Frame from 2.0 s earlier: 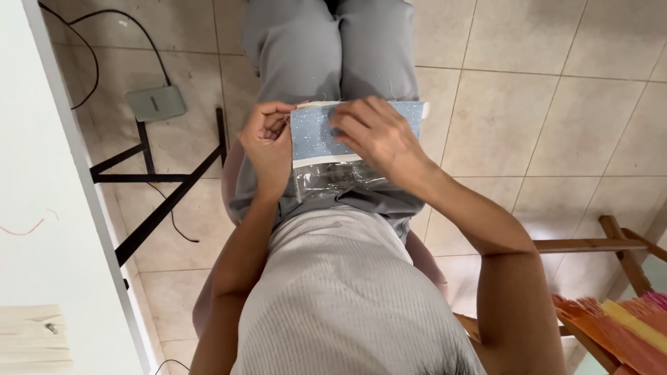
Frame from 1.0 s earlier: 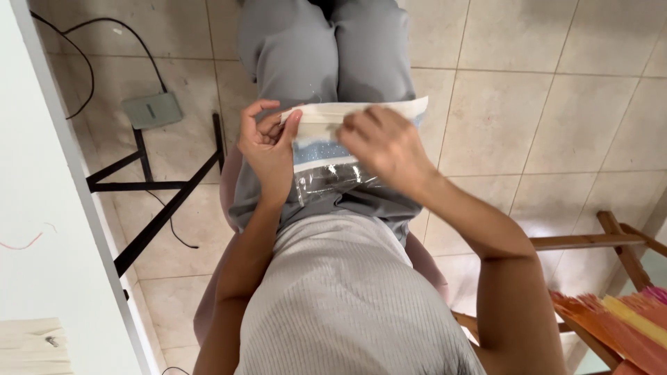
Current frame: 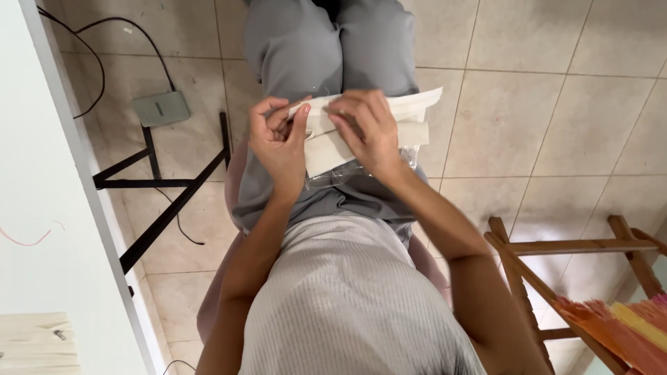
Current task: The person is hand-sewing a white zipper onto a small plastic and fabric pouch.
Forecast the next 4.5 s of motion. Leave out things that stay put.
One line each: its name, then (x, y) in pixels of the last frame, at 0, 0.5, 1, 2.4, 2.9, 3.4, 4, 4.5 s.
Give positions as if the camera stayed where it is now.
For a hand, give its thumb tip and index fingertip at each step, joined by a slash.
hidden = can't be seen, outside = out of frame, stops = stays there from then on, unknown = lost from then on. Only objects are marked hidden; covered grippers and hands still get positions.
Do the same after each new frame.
blue fabric and clear plastic pouch with white zipper: (360, 138) (363, 139) (364, 142) (376, 145) (373, 135) (373, 143) (371, 134) (375, 136)
left hand: (305, 107)/(285, 103) (307, 110)/(289, 105) (312, 114)/(296, 106) (316, 116)/(312, 110) (315, 111)/(312, 104) (315, 114)/(311, 107) (313, 107)/(308, 101) (313, 108)/(308, 102)

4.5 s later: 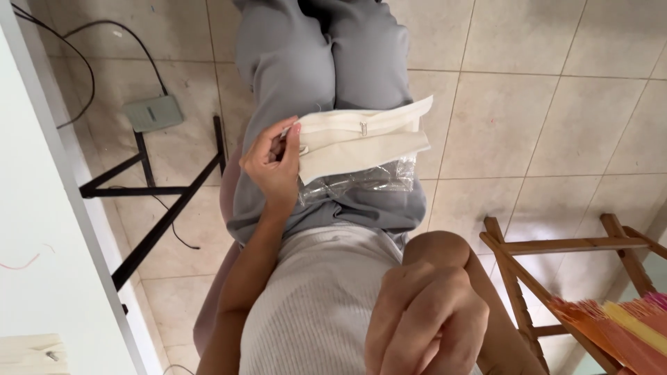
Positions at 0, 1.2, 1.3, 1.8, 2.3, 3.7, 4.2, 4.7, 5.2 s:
blue fabric and clear plastic pouch with white zipper: (357, 151) (363, 153) (363, 153) (359, 152) (356, 152) (345, 156) (343, 152) (346, 146) (337, 150)
left hand: (294, 123)/(289, 117) (302, 124)/(297, 118) (304, 124)/(299, 118) (302, 128)/(297, 123) (294, 129)/(293, 120) (331, 133)/(320, 127) (330, 131)/(319, 123) (321, 121)/(313, 122) (318, 121)/(309, 123)
right hand: (400, 327)/(411, 370) (323, 126)/(320, 116) (322, 127)/(321, 117) (322, 126)/(319, 120) (322, 130)/(326, 124) (347, 135)/(360, 118) (353, 124)/(362, 117) (379, 308)/(378, 310) (339, 123)/(338, 115)

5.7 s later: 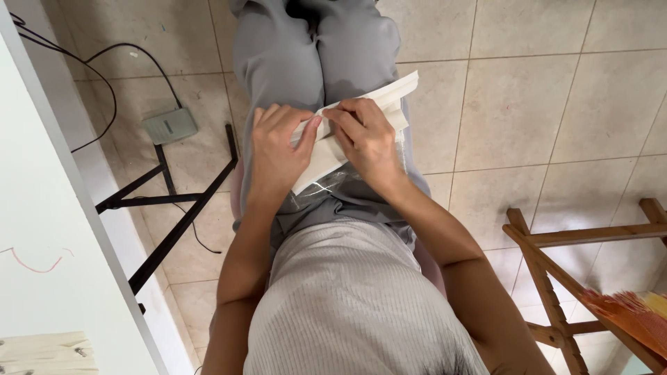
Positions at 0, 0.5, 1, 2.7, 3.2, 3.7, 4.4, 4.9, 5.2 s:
left hand: (318, 119)/(312, 121) (317, 121)/(313, 117) (316, 121)/(319, 119) (348, 122)/(342, 119) (346, 123)/(341, 122) (348, 120)/(340, 119) (349, 114)/(344, 112) stops
right hand: (336, 122)/(328, 110) (335, 119)/(332, 113) (336, 128)/(336, 122) unknown

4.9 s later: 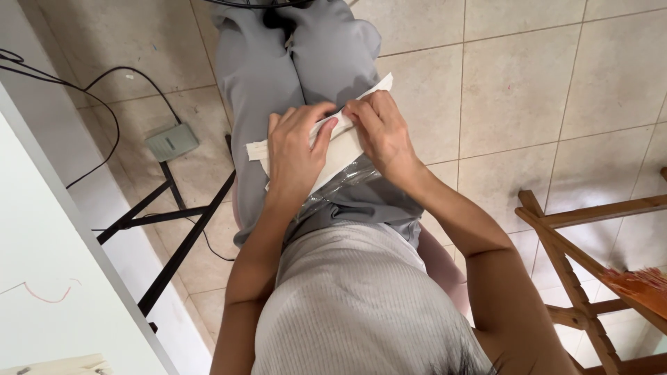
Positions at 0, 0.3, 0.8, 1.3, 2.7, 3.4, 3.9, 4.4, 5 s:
blue fabric and clear plastic pouch with white zipper: (329, 153) (329, 153) (327, 155) (312, 149) (312, 153) (318, 154) (317, 157) (322, 155) (324, 159)
left hand: (336, 119)/(330, 112) (331, 119)/(333, 115) (334, 120)/(335, 117) (334, 109)/(331, 108) (351, 108)/(347, 102) (359, 110)/(356, 105) stops
right hand: (354, 118)/(349, 106) (349, 116)/(350, 108) (349, 120)/(352, 117) (350, 128)/(355, 119) unknown

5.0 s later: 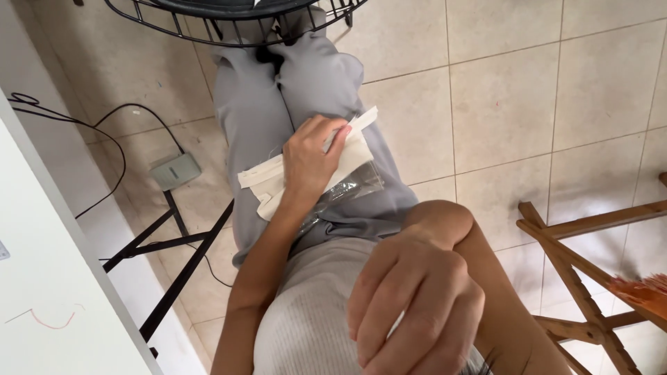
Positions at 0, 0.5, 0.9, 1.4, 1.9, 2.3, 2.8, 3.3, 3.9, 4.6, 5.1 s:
right hand: (413, 373)/outside (443, 372)/(416, 374) outside outside (421, 351)/(422, 371) (423, 372)/outside outside outside/(463, 374) (426, 134)/(431, 130) (362, 114)/(359, 108) (362, 116)/(356, 108)

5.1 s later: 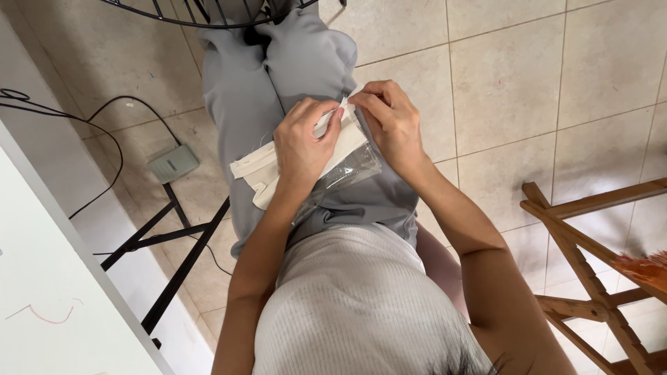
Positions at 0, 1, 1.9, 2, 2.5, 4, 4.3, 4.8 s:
blue fabric and clear plastic pouch with white zipper: (310, 160) (310, 159) (313, 159) (312, 158) (310, 160) (324, 140) (318, 140) (330, 169)
left hand: (340, 110)/(333, 106) (339, 110)/(333, 106) (337, 112)/(337, 107) (336, 112)/(338, 106) (318, 120)/(313, 106) (303, 157)/(290, 154) (314, 182)/(302, 172) (302, 167)/(289, 164)
right hand: (360, 105)/(354, 97) (359, 104)/(353, 98) (355, 111)/(353, 103) (354, 111)/(352, 105) (392, 103)/(390, 95) (381, 171)/(386, 151) (377, 126)/(380, 121) (370, 137)/(376, 137)

